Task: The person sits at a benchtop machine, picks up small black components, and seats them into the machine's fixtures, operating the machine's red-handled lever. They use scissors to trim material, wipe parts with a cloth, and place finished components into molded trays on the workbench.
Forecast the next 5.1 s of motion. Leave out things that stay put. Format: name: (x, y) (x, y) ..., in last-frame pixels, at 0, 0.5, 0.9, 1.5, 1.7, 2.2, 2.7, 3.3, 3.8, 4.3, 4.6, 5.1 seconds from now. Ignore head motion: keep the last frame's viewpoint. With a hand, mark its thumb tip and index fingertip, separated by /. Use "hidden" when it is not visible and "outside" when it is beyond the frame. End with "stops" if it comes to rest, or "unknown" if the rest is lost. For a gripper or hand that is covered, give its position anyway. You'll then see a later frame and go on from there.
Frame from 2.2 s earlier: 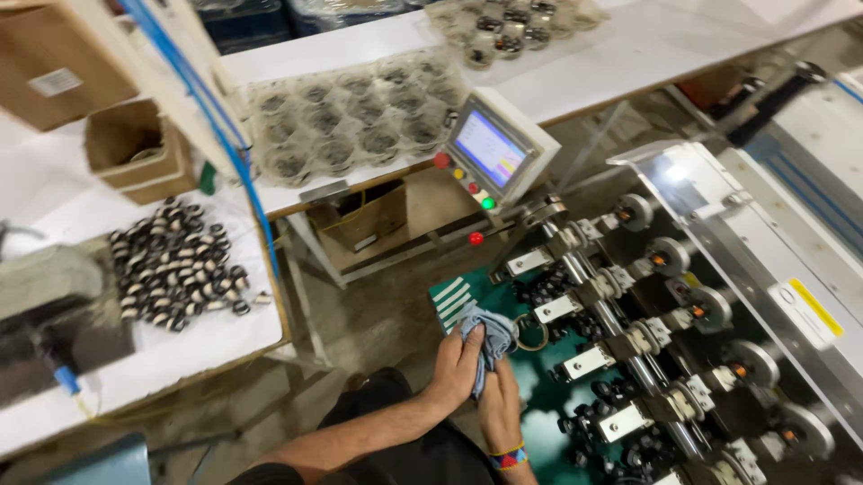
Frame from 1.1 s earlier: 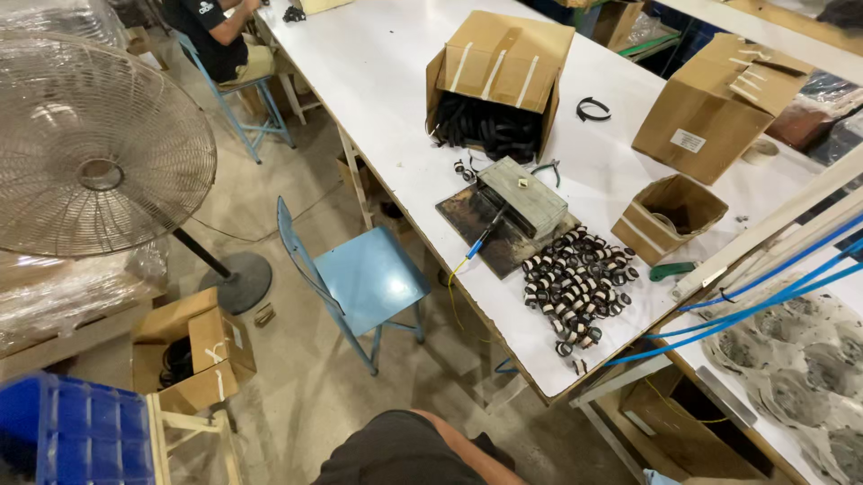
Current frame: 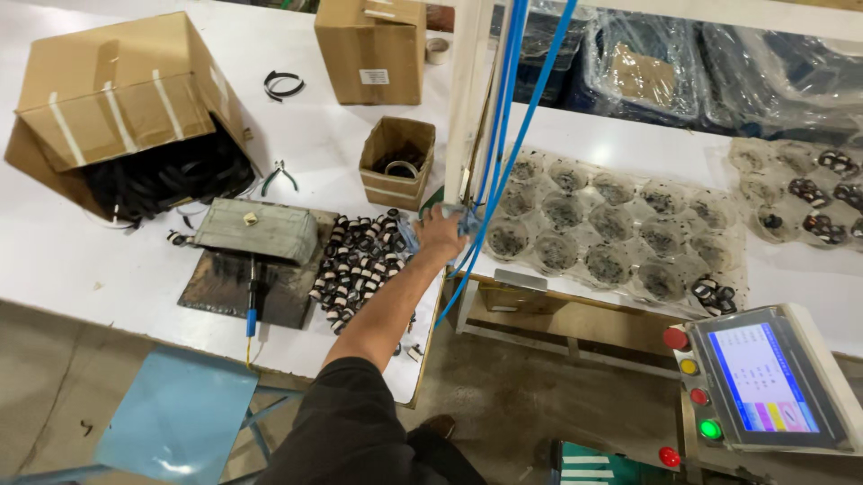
left hand: (471, 236)/(464, 200) (451, 251)/(457, 218) (456, 239)/(461, 216) outside/(516, 480) outside outside outside outside outside outside outside outside

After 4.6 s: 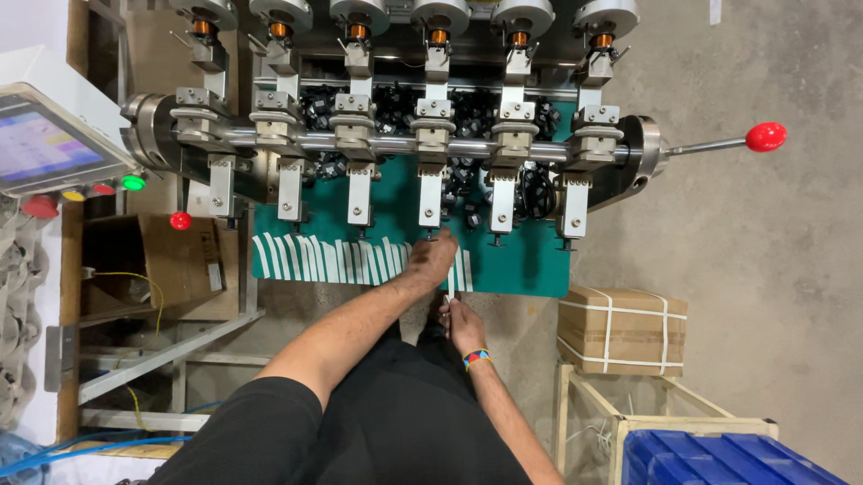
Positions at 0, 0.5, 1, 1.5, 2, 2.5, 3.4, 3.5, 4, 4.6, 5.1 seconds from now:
roll of masking tape: (449, 319) (440, 324) (440, 326) (437, 335) (452, 303) (376, 214) (350, 196) stops
long lever with red knob: (766, 136) (766, 136) (766, 136) (766, 136) (766, 136) (766, 136) (766, 136) (766, 136) (753, 134) (731, 136) (754, 127)
short lever with red knob: (181, 221) (181, 221) (181, 221) (181, 221) (181, 221) (181, 221) (188, 217) (191, 215) (188, 200) (202, 207) (200, 219)
left hand: (449, 253)/(453, 245) (437, 314)/(433, 301) (449, 233)/(447, 245) (436, 239)/(426, 239) (448, 295)/(449, 285) (381, 307)/(376, 307) (189, 191)/(216, 204) (195, 183)/(222, 197) (198, 170)/(224, 179) (206, 176)/(227, 190) (143, 182)/(210, 176)
right hand: (452, 288)/(437, 302) (421, 317)/(424, 315) (435, 285)/(428, 307) (431, 318)/(426, 326) (438, 311)/(439, 303) (372, 234)/(369, 221) (695, 192)/(675, 198) (824, 139)/(770, 147) (722, 97)/(751, 107) (725, 91)/(740, 133) (649, 156)/(644, 185)

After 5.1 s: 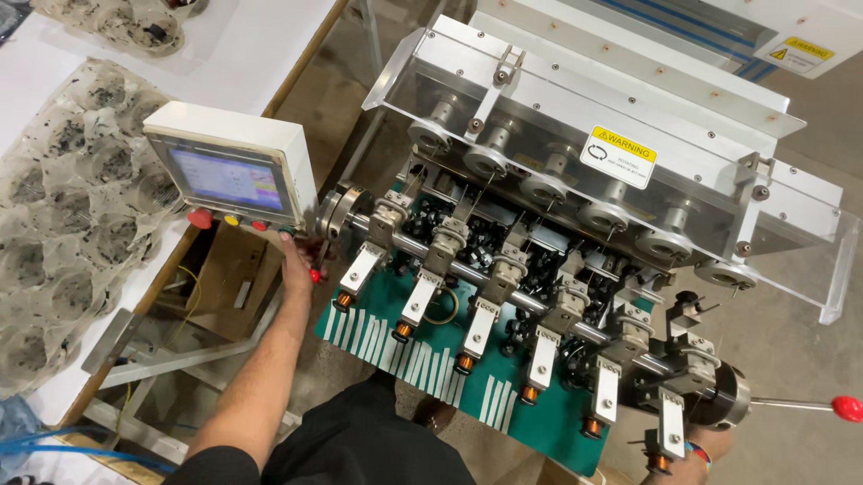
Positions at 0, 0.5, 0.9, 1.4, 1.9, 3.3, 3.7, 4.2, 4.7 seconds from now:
roll of masking tape: (440, 306) (440, 306) (440, 306) (420, 343) (448, 398) (434, 406) stops
left hand: (280, 225)/(326, 235) (278, 221)/(323, 233) (365, 335)/(373, 350) (410, 365)/(402, 330) (435, 389)/(443, 375) (435, 381)/(442, 371) stops
right hand: (702, 380)/(690, 401) (700, 343)/(691, 355) (473, 356)/(476, 346) (427, 356)/(427, 345) (458, 417)/(455, 400) (445, 406)/(456, 400) (443, 399)/(455, 398) stops

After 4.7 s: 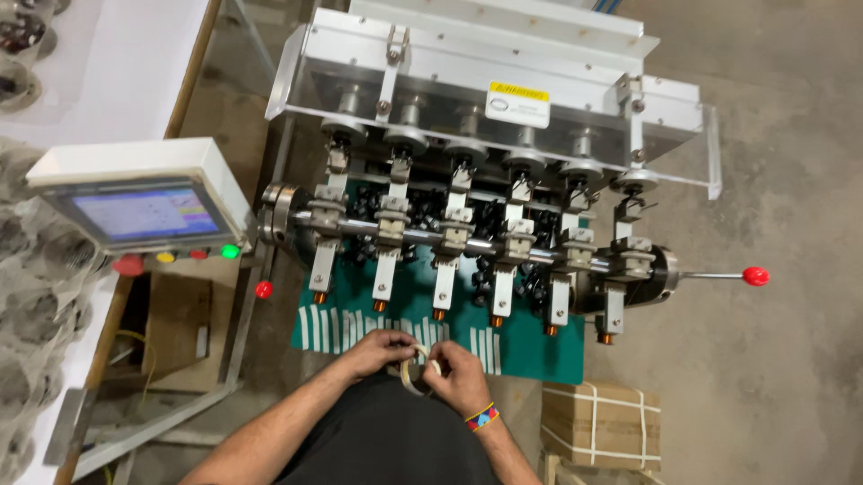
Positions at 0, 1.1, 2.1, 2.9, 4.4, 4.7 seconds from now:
roll of masking tape: (419, 370) (462, 366) (461, 399) (451, 402) (400, 281) (400, 281)
left hand: (417, 349)/(423, 343) (444, 358)/(446, 337) (461, 323)/(453, 323) (442, 366)/(438, 363) (369, 377)/(365, 371) (366, 375)/(362, 369)
right hand: (428, 363)/(433, 357) (460, 382)/(452, 383) (463, 375)/(446, 390) (446, 388)/(436, 402) (507, 281)/(518, 268) (537, 282)/(550, 267)

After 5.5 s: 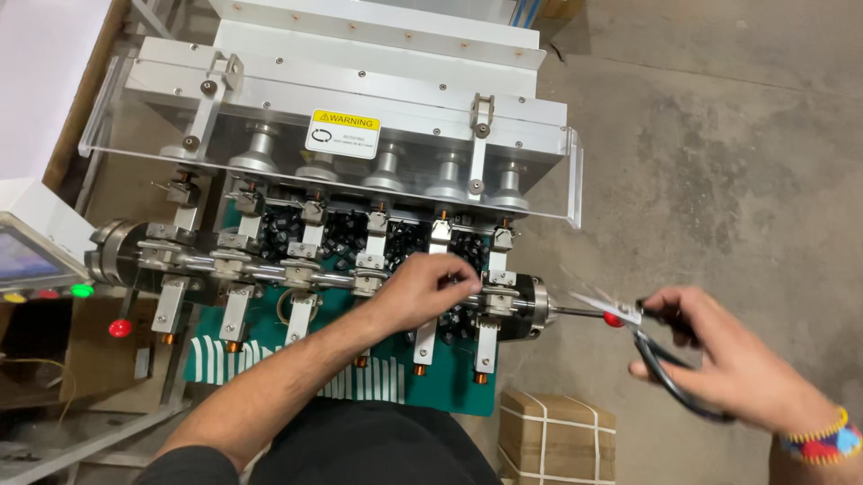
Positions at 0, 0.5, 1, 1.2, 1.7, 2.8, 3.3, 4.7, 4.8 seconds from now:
black-handled scissors: (647, 344) (557, 291) (583, 305) (592, 320) (587, 346) (587, 376) (525, 289) (444, 273) (424, 274)
left hand: (474, 289)/(472, 285) (509, 258)/(491, 262) (493, 251)/(481, 255) (508, 249)/(495, 254) (524, 243)/(515, 240) (494, 259)/(486, 255) (426, 240)/(413, 243) (383, 231)/(366, 236) (391, 236)/(377, 240)
right hand: (632, 367)/(650, 311) (542, 306)/(551, 277) (579, 319)/(588, 293) (585, 331)/(589, 309) (587, 357)/(584, 326) (594, 392)/(586, 351) (514, 311)/(531, 263) (442, 298)/(455, 254) (424, 291)/(430, 251)

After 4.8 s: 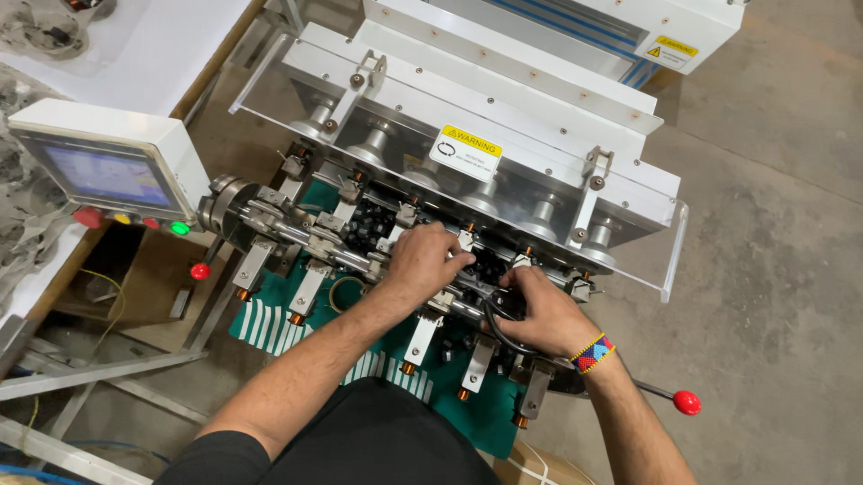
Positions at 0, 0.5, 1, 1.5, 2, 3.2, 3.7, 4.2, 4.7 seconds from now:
black-handled scissors: (495, 304) (508, 341) (422, 279) (378, 264) (313, 230) (282, 293) (242, 193) (225, 246) (465, 373)
left hand: (471, 259)/(454, 258) (457, 252)/(449, 257) (405, 226)/(391, 227) (391, 222)/(378, 220) (372, 214)/(362, 215) (377, 225)/(366, 228) (301, 173)/(295, 176) (310, 188)/(301, 186) (273, 191)/(272, 189)
right hand: (492, 322)/(506, 283) (528, 363)/(532, 332) (452, 310)/(475, 274) (432, 308)/(449, 270) (381, 277)/(398, 244) (375, 351)/(376, 317) (323, 273)/(374, 230) (319, 312)/(328, 274) (475, 380)/(494, 383)

